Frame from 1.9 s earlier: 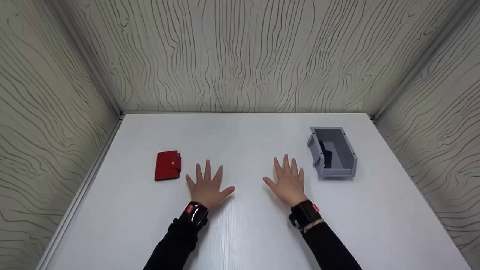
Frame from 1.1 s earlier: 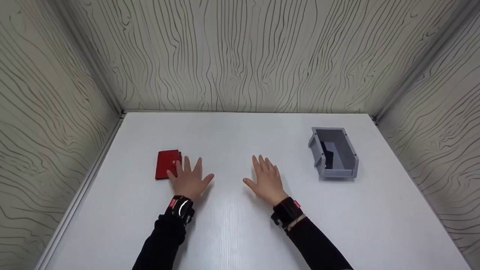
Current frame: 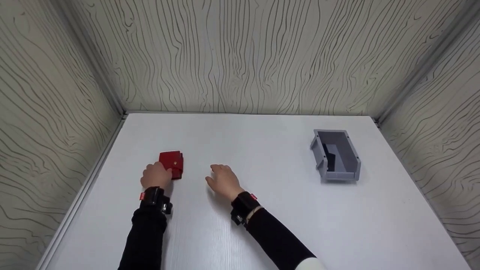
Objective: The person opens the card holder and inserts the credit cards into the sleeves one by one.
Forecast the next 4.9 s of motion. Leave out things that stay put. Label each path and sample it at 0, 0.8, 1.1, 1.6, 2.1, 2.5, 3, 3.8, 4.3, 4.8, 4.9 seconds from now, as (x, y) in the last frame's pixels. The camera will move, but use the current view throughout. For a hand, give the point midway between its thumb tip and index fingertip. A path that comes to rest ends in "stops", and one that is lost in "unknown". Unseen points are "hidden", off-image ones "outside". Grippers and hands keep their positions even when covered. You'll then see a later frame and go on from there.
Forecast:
red card holder: (171, 164) (171, 164) (176, 166) (193, 169) (214, 170) (234, 171) (249, 176) (252, 178) stops
left hand: (172, 178) (169, 178) (174, 178) (191, 182) (213, 182) (233, 183) (247, 187) (250, 190) stops
right hand: (216, 179) (207, 181) (207, 180) (212, 175) (231, 175) (250, 176) (265, 181) (268, 184) (267, 183) stops

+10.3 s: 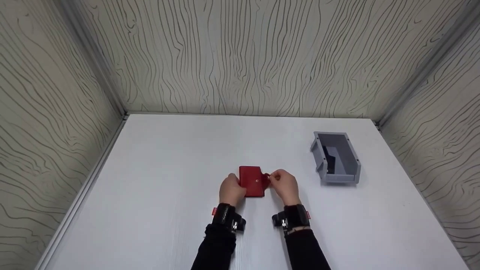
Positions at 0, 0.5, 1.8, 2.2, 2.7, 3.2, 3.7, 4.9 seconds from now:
left hand: (247, 194) (247, 194) (248, 194) (249, 189) (263, 186) stops

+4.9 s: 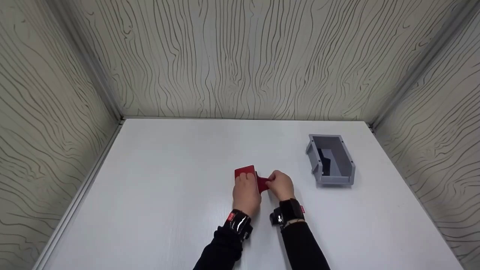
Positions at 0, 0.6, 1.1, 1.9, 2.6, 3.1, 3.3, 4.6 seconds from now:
red card holder: (248, 182) (248, 182) (248, 184) (241, 185) (238, 185) stops
left hand: (259, 191) (257, 190) (249, 189) (229, 191) (222, 195) stops
right hand: (275, 189) (275, 189) (275, 189) (275, 189) (275, 189) (275, 189) (275, 189) (261, 176)

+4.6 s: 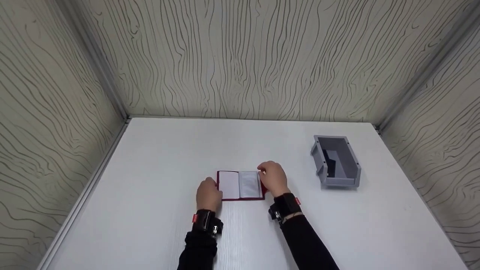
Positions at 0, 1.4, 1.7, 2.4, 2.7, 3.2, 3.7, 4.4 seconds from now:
right hand: (265, 177) (260, 179) (260, 179) (258, 176) (257, 175) (256, 175) (251, 172) (243, 182)

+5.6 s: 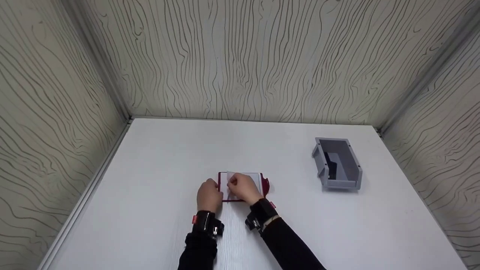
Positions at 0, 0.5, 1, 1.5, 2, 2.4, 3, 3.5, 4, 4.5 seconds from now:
right hand: (235, 190) (234, 192) (234, 192) (234, 193) (234, 192) (244, 187) (280, 176) (317, 173) (340, 168) (342, 169)

